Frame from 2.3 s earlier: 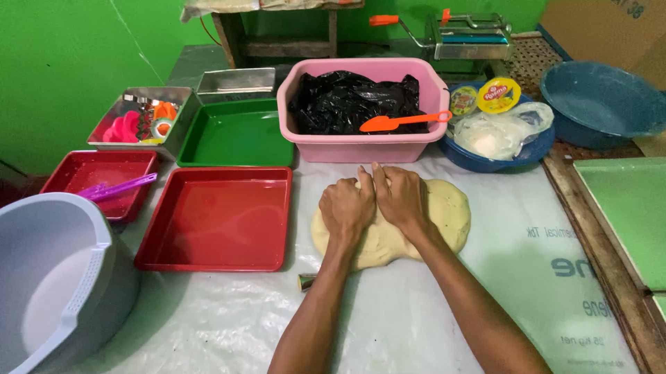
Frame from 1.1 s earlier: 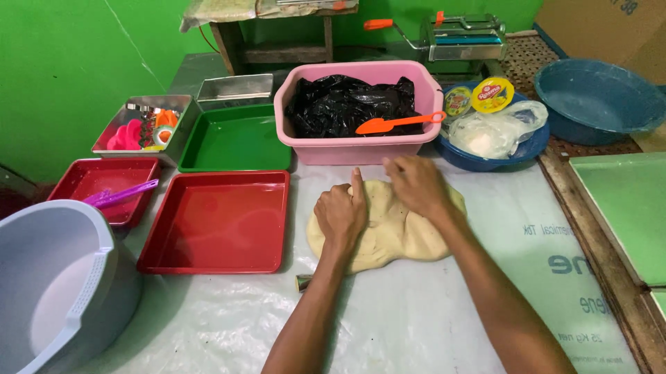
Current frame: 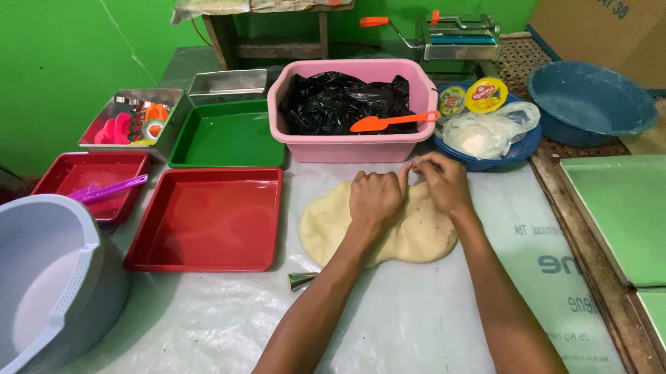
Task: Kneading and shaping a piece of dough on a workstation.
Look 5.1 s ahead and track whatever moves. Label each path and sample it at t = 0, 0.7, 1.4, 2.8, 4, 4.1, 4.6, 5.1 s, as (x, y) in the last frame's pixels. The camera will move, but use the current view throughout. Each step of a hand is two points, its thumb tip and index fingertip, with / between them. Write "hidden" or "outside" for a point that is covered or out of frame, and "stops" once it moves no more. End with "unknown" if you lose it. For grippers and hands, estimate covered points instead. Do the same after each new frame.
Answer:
left hand: (408, 170)/(391, 191) (408, 165)/(393, 174) (427, 166)/(411, 194) (449, 166)/(432, 194) (447, 169)/(427, 179) (445, 174)/(428, 180) (453, 203)/(436, 182) (451, 167)/(435, 187)
right hand: (419, 164)/(412, 167) (417, 158)/(418, 195) (440, 159)/(425, 169) (459, 160)/(441, 182) (461, 169)/(456, 199) (460, 169)/(453, 183) (451, 200)/(458, 196) (445, 209)/(454, 200)

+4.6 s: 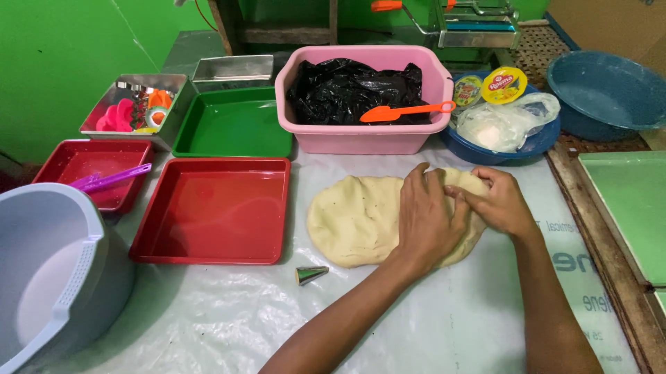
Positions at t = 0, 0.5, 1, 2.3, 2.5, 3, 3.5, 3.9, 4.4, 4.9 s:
pale yellow dough: (395, 218) (388, 224) (390, 220) (364, 211) (364, 215) (367, 222) (365, 223) (368, 228) stops
left hand: (460, 198)/(443, 176) (460, 160)/(442, 182) (425, 145)/(423, 188) (384, 178)/(381, 183) (367, 180)/(367, 185) (365, 189)/(361, 186) (376, 177)/(374, 168) (386, 184)/(383, 169) (409, 218)/(383, 174) (414, 220)/(380, 175)
right hand: (456, 194)/(463, 191) (451, 203)/(460, 194) (467, 211)/(462, 186) (376, 218)/(393, 205) (386, 206)/(402, 199) (362, 215)/(385, 176) (350, 253)/(367, 191) (378, 243)/(380, 185) (382, 176)/(380, 168) (376, 192)/(379, 170)

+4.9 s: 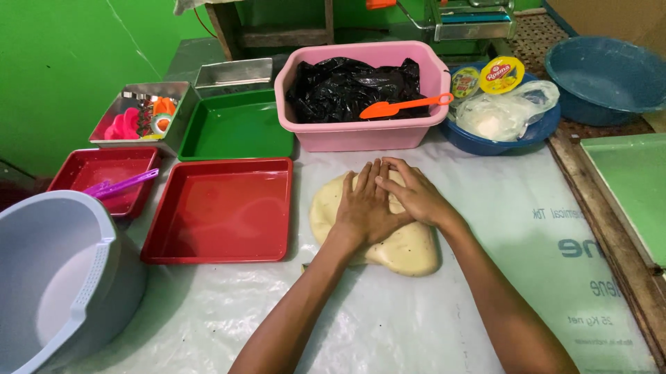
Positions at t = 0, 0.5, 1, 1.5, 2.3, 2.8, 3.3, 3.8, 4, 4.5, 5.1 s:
pale yellow dough: (375, 222) (376, 220) (377, 221) (376, 223) (388, 218) (396, 218) (406, 224) (403, 225) stops
left hand: (419, 211)/(385, 168) (405, 194)/(383, 159) (369, 180)/(344, 173) (359, 183)/(316, 195) (331, 158)/(342, 179) (385, 161)/(349, 150) (432, 203)/(407, 150) (430, 196)/(384, 147) (402, 200)/(372, 158) (424, 200)/(384, 165) (433, 198)/(376, 171)
right hand: (381, 184)/(384, 162) (402, 174)/(394, 172) (398, 179)/(394, 170) (364, 199)/(371, 171) (392, 176)/(379, 165) (396, 192)/(378, 166) (443, 147)/(413, 138) (391, 133)/(379, 132) (363, 177)/(368, 173) (362, 179)/(366, 175) (366, 149)/(378, 171)

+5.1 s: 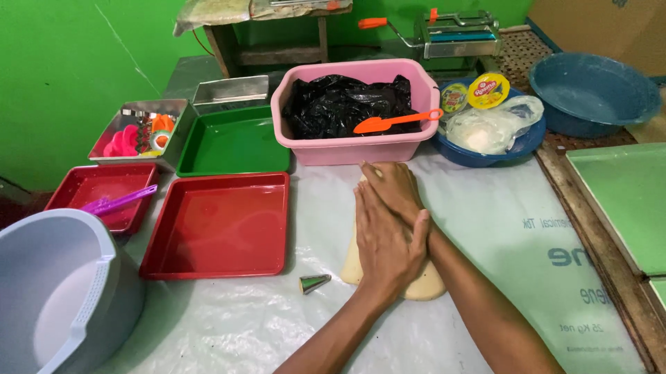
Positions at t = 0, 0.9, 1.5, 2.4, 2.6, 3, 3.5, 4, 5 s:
left hand: (430, 214)/(372, 188) (446, 226)/(370, 183) (447, 229)/(375, 186) (447, 222)/(387, 192) (395, 204)/(358, 183) (413, 222)/(360, 210) (402, 222)/(373, 201) (405, 182)/(382, 168) (398, 183)/(378, 183)
right hand: (362, 165)/(374, 187) (353, 170)/(373, 195) (360, 163)/(380, 191) (373, 170)/(372, 172) (379, 164)/(374, 178) (378, 159)/(374, 174) (366, 178)/(388, 193) (395, 149)/(389, 186) (407, 148)/(386, 177)

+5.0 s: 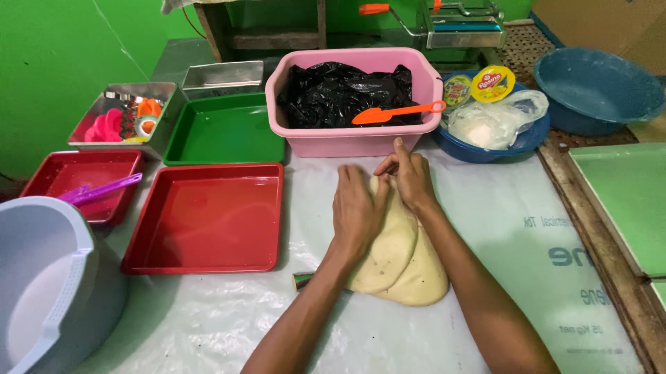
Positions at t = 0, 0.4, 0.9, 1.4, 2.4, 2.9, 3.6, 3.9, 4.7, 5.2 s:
left hand: (385, 179)/(365, 179) (404, 206)/(389, 170) (399, 195)/(374, 197) (395, 188)/(373, 203) (390, 189)/(370, 203) (392, 190)/(384, 186) (385, 186)/(372, 202) (394, 186)/(364, 183) (374, 208)/(329, 196) (371, 209)/(327, 198)
right hand: (397, 143)/(375, 173) (401, 142)/(377, 165) (415, 138)/(386, 157) (404, 140)/(379, 163) (401, 144)/(378, 164) (404, 142)/(381, 162) (407, 141)/(384, 161) (407, 143)/(385, 162) (412, 130)/(406, 133) (486, 293)/(452, 284)

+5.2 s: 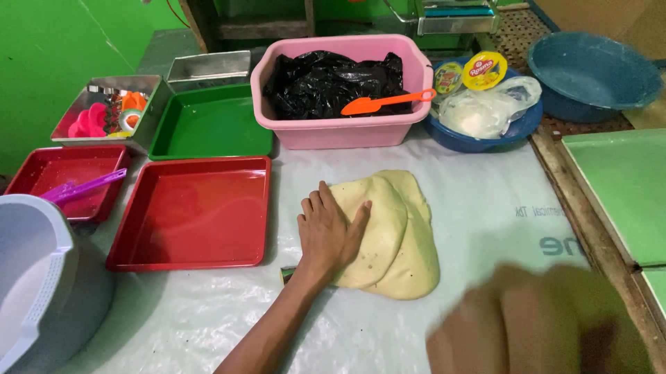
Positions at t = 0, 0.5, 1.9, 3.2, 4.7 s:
pale yellow dough: (378, 234) (376, 229) (375, 232) (367, 238) (404, 243)
left hand: (369, 198)/(323, 186) (364, 198)/(319, 183) (365, 199)/(320, 186) (345, 192)/(320, 208) (447, 197)/(406, 162)
right hand: (494, 301)/(455, 289) outside (505, 361)/(429, 369) (337, 214)/(357, 176) (467, 157)/(423, 151)

